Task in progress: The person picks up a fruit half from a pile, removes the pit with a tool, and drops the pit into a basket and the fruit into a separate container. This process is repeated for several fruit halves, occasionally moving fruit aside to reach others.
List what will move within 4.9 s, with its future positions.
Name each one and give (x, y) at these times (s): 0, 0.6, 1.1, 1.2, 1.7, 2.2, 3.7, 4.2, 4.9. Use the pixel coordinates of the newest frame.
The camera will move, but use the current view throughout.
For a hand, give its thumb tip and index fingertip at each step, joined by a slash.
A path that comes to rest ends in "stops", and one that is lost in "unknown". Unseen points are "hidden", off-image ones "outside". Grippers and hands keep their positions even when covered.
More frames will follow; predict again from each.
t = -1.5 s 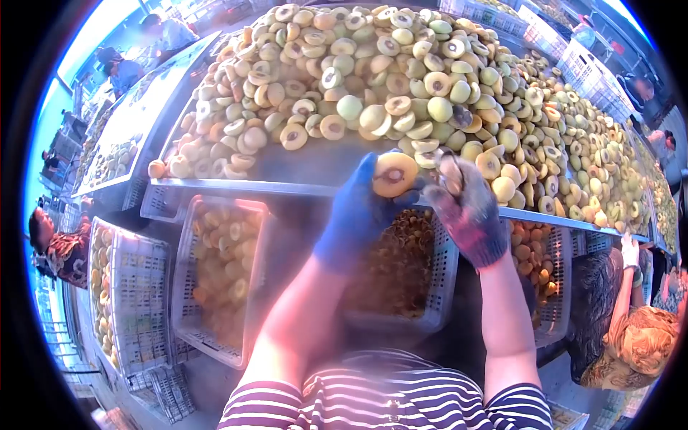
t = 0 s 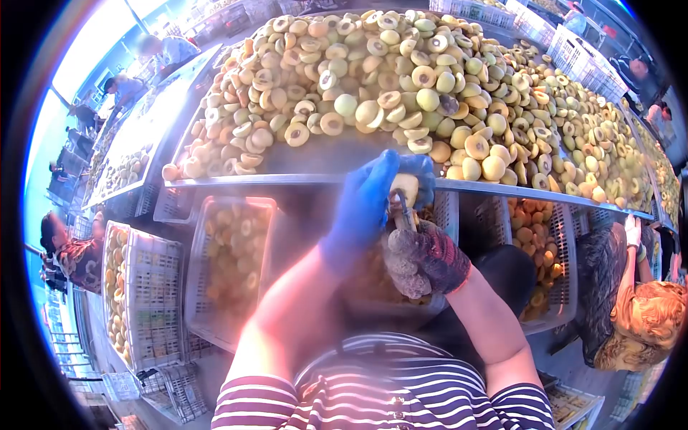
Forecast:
metal pitting tool with wooden handle: (403, 212) (400, 234) (422, 240) (429, 238) (399, 236) (417, 233) (409, 229) (392, 208) (398, 159)
yellow peach half: (403, 189) (397, 204) (239, 224) hidden hidden hidden hidden hidden hidden
yellow peach half: (297, 133) (297, 133) (297, 133) (297, 133) (297, 133) (297, 133) (297, 133) (311, 144) (355, 180)
left hand: (418, 187)/(421, 161) (394, 174)/(424, 177) (228, 199)/(243, 196) (226, 232)/(222, 231) (224, 265)/(226, 271) (247, 267)/(245, 278) (276, 176)/(270, 172) (299, 135)/(297, 134) (317, 154)/(353, 136)
right hand: (399, 237)/(401, 252) (416, 259)/(395, 267) (418, 260)/(422, 254) (421, 249)/(427, 245) (386, 268)/(398, 240) (397, 262)/(410, 246) (406, 251)/(414, 236) (383, 224)/(392, 215) (381, 172)/(389, 165)

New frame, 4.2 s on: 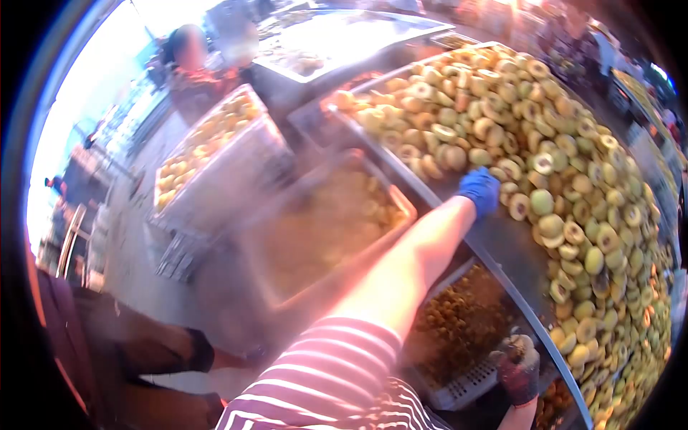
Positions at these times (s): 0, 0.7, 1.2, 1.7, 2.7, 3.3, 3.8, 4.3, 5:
metal pitting tool with wooden handle: (513, 344) (560, 330) (535, 349) (519, 364) (508, 386) (498, 361) (556, 330) (543, 344) (524, 350)
yellow peach half: (502, 223) (529, 326) (548, 336) (536, 348) (436, 261) hidden hidden hidden hidden
yellow peach half: (519, 206) (519, 206) (519, 206) (519, 206) (519, 206) (521, 207) (515, 234) (513, 302) (507, 305)
left hand: (490, 192)/(488, 188) (543, 304)/(565, 302) (560, 344)/(571, 322) (564, 337)/(567, 339) (446, 229)/(473, 244) (531, 227)/(533, 201) (521, 255)/(529, 236) (536, 314)/(559, 299) (531, 347)/(552, 307)
right hand: (497, 349)/(506, 347) (544, 331)/(550, 325) (513, 352)/(526, 347) (504, 377)/(495, 388) (496, 408)/(484, 396) (493, 375)/(504, 367) (535, 335)/(551, 329) (530, 344)/(530, 332) (502, 357)/(527, 346)

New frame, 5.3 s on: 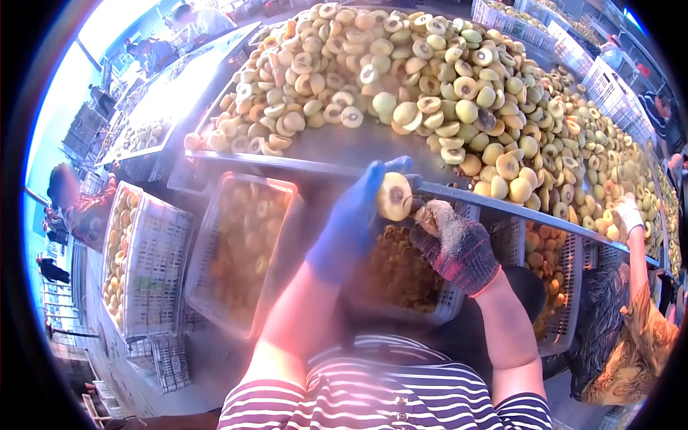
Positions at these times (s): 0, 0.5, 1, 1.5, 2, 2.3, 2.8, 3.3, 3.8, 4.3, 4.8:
metal pitting tool with wooden handle: (423, 214) (413, 230) (407, 240) (412, 231) (422, 247) (434, 247) (440, 226) (436, 179) (425, 219) (430, 215) (426, 224)
yellow peach half: (394, 197) (399, 216) (395, 227) (412, 207) (407, 211) (278, 196) hidden hidden hidden hidden hidden
pale yellow peach half: (351, 117) (351, 117) (351, 117) (351, 117) (351, 117) (351, 117) (372, 140) (406, 181) (417, 201) (429, 195) (428, 202)
left hand: (402, 193)/(404, 163) (400, 190)/(414, 183) (402, 198)/(416, 209) (409, 191)/(425, 182) (398, 171)/(425, 192) (264, 168)/(278, 166) (362, 118)/(355, 103) (407, 175)/(411, 159) (401, 181)/(423, 169) (411, 175)/(430, 165) (411, 187)/(429, 177)
right hand: (420, 236)/(427, 214) (417, 236)/(424, 230) (398, 248)/(411, 238) (406, 249)/(396, 249) (427, 259)/(414, 265) (429, 271)/(433, 259) (432, 247)/(442, 229) (421, 187)/(417, 180) (410, 235)/(410, 224) (415, 230)/(421, 218) (414, 237)/(424, 222)

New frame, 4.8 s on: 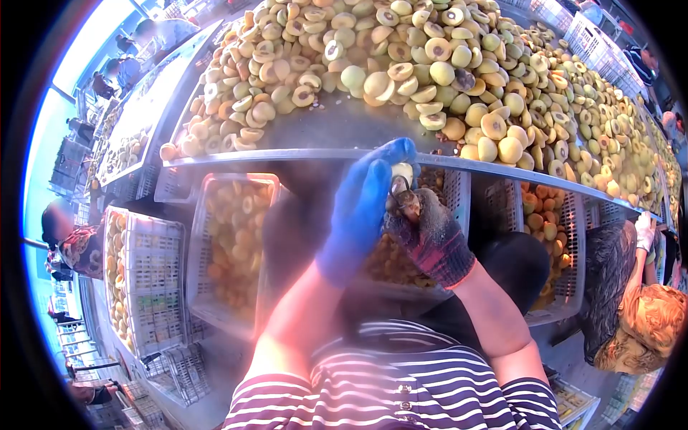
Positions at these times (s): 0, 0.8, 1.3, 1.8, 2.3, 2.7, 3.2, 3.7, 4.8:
metal pitting tool with wooden handle: (405, 199) (422, 193) (414, 211) (411, 204) (404, 219) (411, 224) (420, 220) (440, 180) (399, 178)
pale yellow peach half: (401, 175) (393, 184) (398, 197) (416, 184) (412, 199) (422, 206) (382, 183) hidden hidden
left hand: (378, 161)/(400, 147) (399, 173)/(403, 146) (398, 174)/(412, 167) (400, 159)/(414, 144) (403, 163)/(426, 169) (424, 173)/(434, 184) (362, 154)/(396, 157) (310, 128)/(299, 102) (349, 132)/(389, 131)
right hand: (393, 216)/(403, 197) (405, 214)/(415, 197) (405, 220)/(421, 209) (396, 226)/(394, 206) (397, 242)/(386, 236) (398, 243)/(381, 228) (433, 242)/(416, 234) (432, 210)/(438, 193) (383, 201)/(393, 186)

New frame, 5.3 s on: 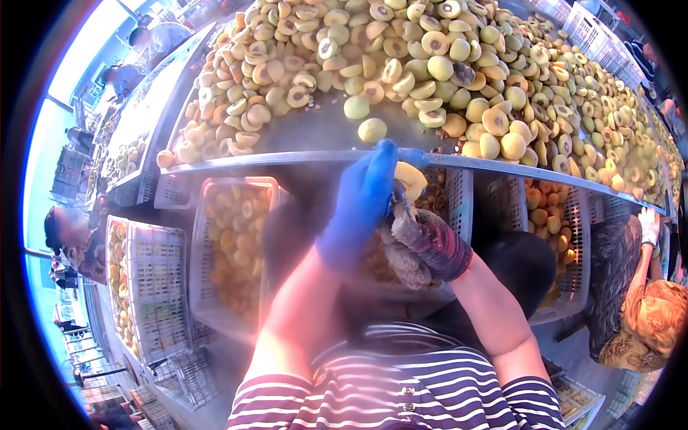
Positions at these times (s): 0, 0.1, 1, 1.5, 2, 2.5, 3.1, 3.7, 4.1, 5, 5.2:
metal pitting tool with wooden handle: (402, 204) (406, 205) (427, 201) (410, 183) (406, 211) (409, 210) (424, 221) (413, 262) (414, 258) (433, 250) (419, 252)
yellow-green peach half: (372, 130) (372, 130) (377, 127) (377, 151) (406, 180) (338, 171) (212, 281) hidden hidden hidden hidden
left hand: (388, 145)/(413, 162) (394, 146)/(419, 165) (376, 125)/(362, 102) (372, 135)/(377, 111) (378, 140)/(417, 152) (320, 147)/(345, 142) (229, 202)/(233, 203) (155, 291)/(152, 287) (230, 212)/(242, 209) (313, 279)/(292, 267) (267, 279)/(262, 275)
right hand: (400, 229)/(386, 236) (410, 221)/(395, 238) (423, 231)/(433, 206) (408, 205)/(400, 198) (396, 236)/(392, 227) (421, 222)/(410, 221) (418, 240)/(423, 219) (409, 289)/(416, 263) (417, 283)/(420, 260) (435, 275)/(436, 248) (425, 279)/(425, 253)

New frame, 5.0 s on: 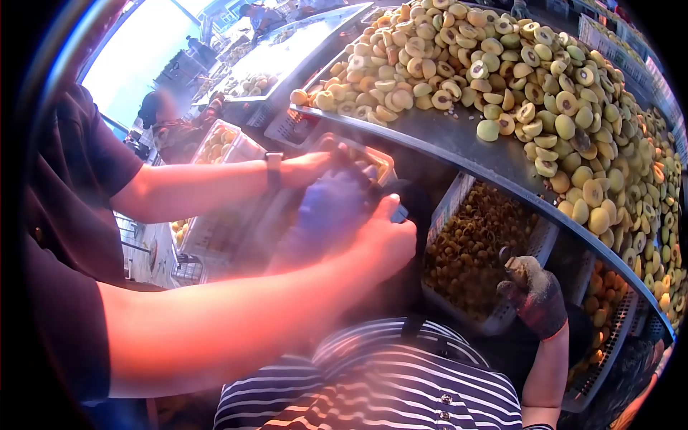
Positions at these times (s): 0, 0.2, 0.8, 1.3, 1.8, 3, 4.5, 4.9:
metal pitting tool with wooden handle: (512, 266) (500, 262) (494, 263) (518, 245) (549, 225) (506, 207) (489, 195) (488, 191)
left hand: (397, 251)/(388, 231) (363, 229)/(365, 221) (346, 253)/(343, 257) (384, 148)/(381, 141) (452, 152)/(458, 150) (504, 197)/(522, 184) (486, 162)/(502, 178) (485, 161)/(503, 178)
right hand: (504, 286)/(514, 265) (495, 287)/(504, 265) (488, 288)/(498, 264) (507, 269)/(517, 249) (536, 245)/(549, 223) (602, 353)/(605, 350) (555, 427)/(560, 414) (533, 428)/(549, 406)

